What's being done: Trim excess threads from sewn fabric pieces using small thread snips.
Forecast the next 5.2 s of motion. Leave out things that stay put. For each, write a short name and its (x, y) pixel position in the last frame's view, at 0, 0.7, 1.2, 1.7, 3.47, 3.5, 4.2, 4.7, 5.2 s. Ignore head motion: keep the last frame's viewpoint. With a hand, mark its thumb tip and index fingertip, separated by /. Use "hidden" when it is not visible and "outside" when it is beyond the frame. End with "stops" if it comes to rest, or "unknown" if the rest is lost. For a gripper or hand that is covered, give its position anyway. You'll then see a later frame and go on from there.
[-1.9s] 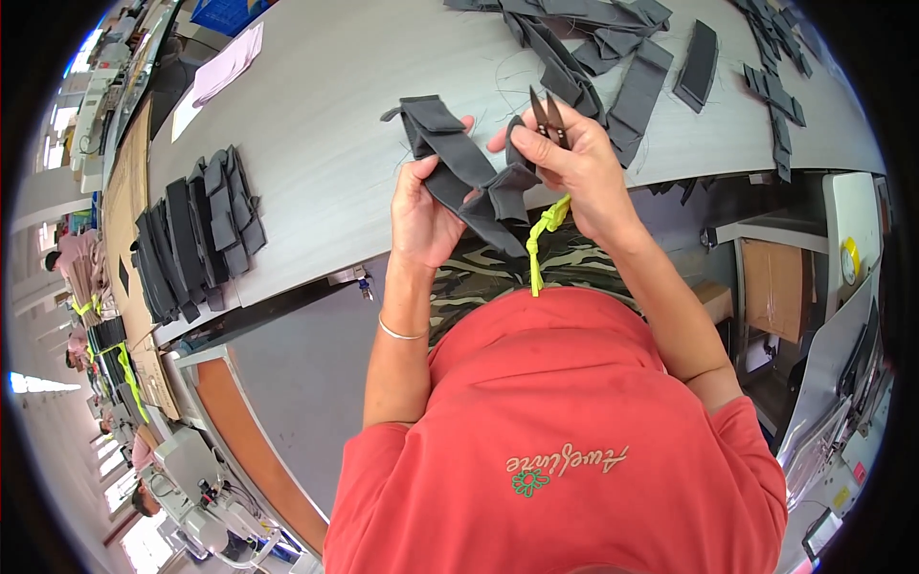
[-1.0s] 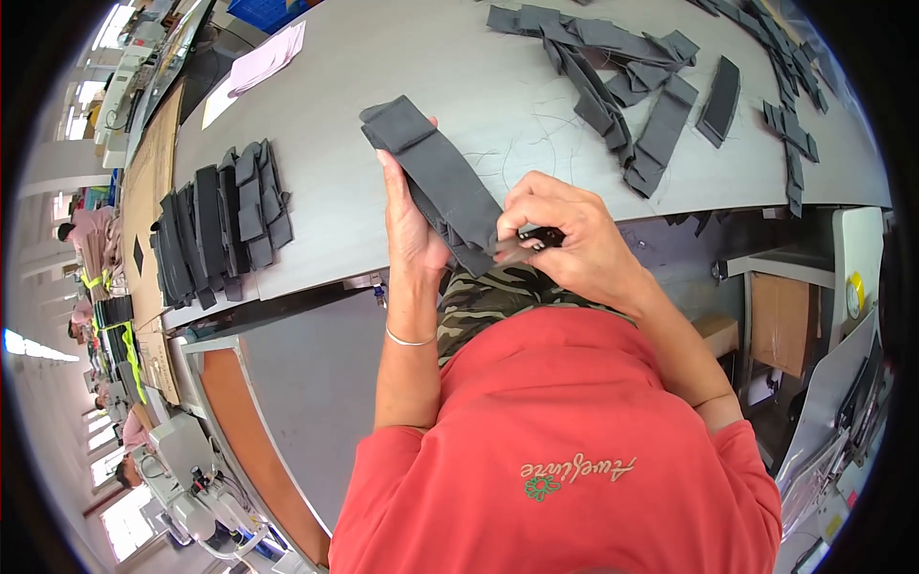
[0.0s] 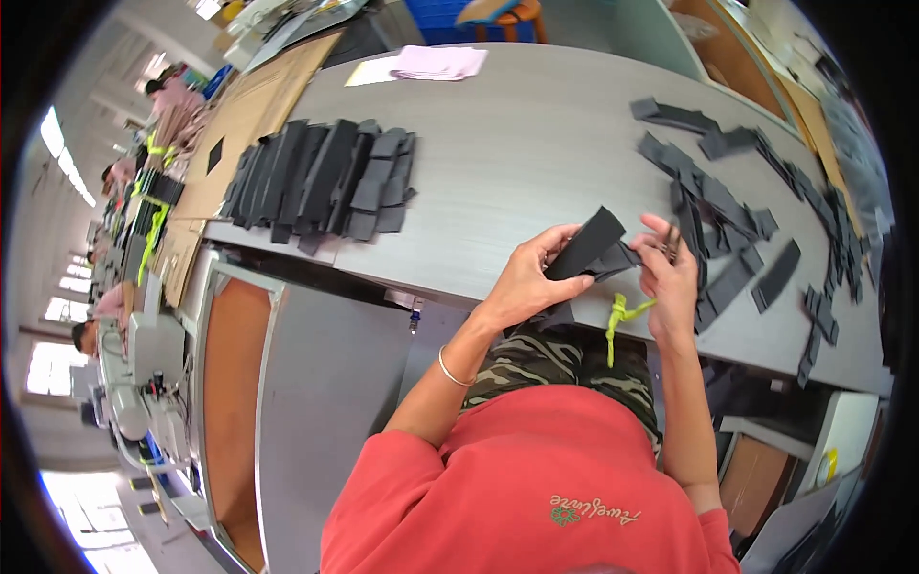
black thread snips with yellow cord: (666, 247) (707, 281) (690, 296) (689, 310) (639, 268) (638, 268) (634, 267) (607, 316) (600, 310)
dark gray sewn fabric strip: (589, 248) (278, 170) (316, 164) stops
dark gray sewn fabric strip: (689, 222) (689, 222) (692, 239) (637, 236) (598, 280) (598, 280) (599, 293) (575, 269) (567, 268)
left hand: (584, 277)/(576, 226) (346, 141)/(322, 122) (689, 236)/(660, 218) (632, 211)/(636, 209) (570, 242)/(598, 267) (570, 241)/(597, 266) (577, 267)/(596, 287) (540, 224)/(578, 252) (528, 235)/(562, 248)
right hand: (643, 247)/(645, 219) (710, 295)/(715, 277) (687, 301)/(699, 273) (678, 305)/(681, 285) (632, 268)/(635, 263) (633, 268)/(637, 263) (632, 268)/(634, 263) (607, 318)/(608, 311) (600, 313)/(605, 307)

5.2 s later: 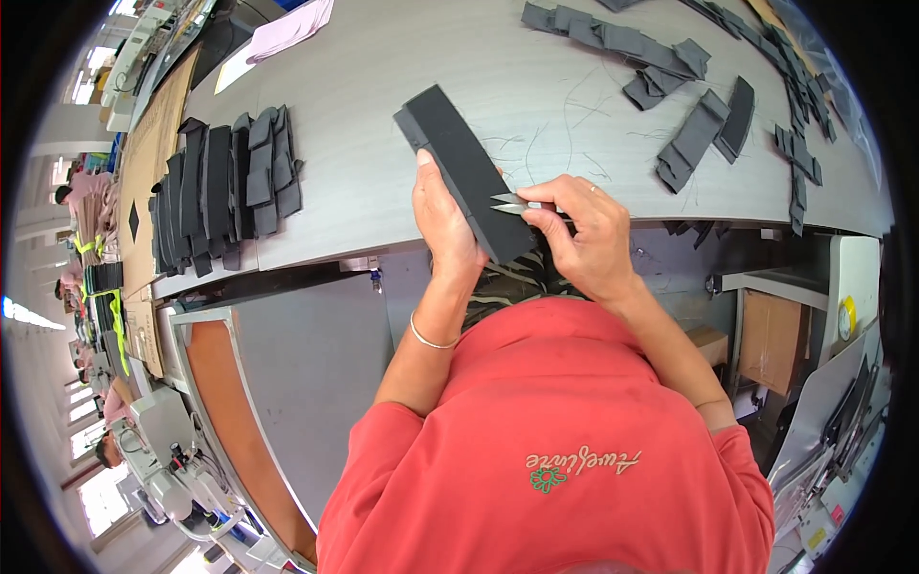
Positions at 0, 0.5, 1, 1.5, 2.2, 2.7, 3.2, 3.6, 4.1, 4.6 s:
black thread snips with yellow cord: (528, 205) (537, 200) (538, 201) (515, 215) (539, 227) (578, 175) (568, 107) (565, 106) (575, 144) (589, 148)
dark gray sewn fabric strip: (465, 172) (450, 169) (451, 170) (461, 165) (445, 174) (468, 179) (496, 187) (504, 191) (525, 212) (495, 118)
left hand: (417, 153)/(463, 152) (399, 166)/(445, 154) (404, 159)/(441, 147) (420, 154)/(457, 142) (398, 162)/(438, 144) (425, 154)/(475, 154) (453, 152)/(512, 173) (467, 158)/(514, 179) (511, 166)/(532, 167) (516, 173)/(520, 134)
right hand: (530, 209)/(532, 200) (538, 202)/(540, 192) (542, 201)/(543, 191) (520, 218)/(521, 206) (541, 232)/(536, 216) (568, 181)/(559, 166) (559, 110)/(550, 92) (567, 111)/(555, 98) (550, 153)/(542, 118) (555, 150)/(549, 151)

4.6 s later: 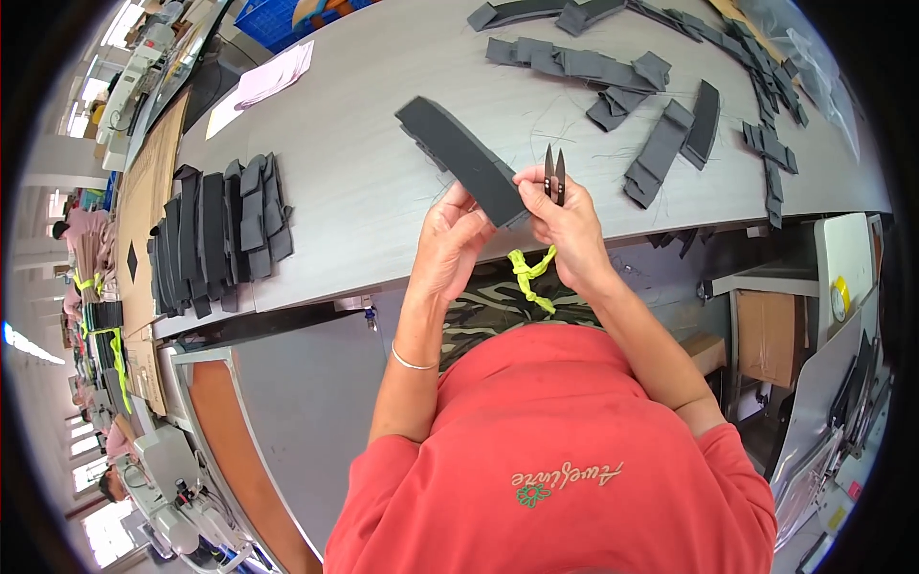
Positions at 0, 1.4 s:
black thread snips with yellow cord: (554, 178) (569, 155)
dark gray sewn fabric strip: (464, 159) (515, 206)
left hand: (486, 210)/(489, 172) (505, 240)/(504, 225)
right hand: (522, 184)/(517, 185) (537, 169)/(537, 152)

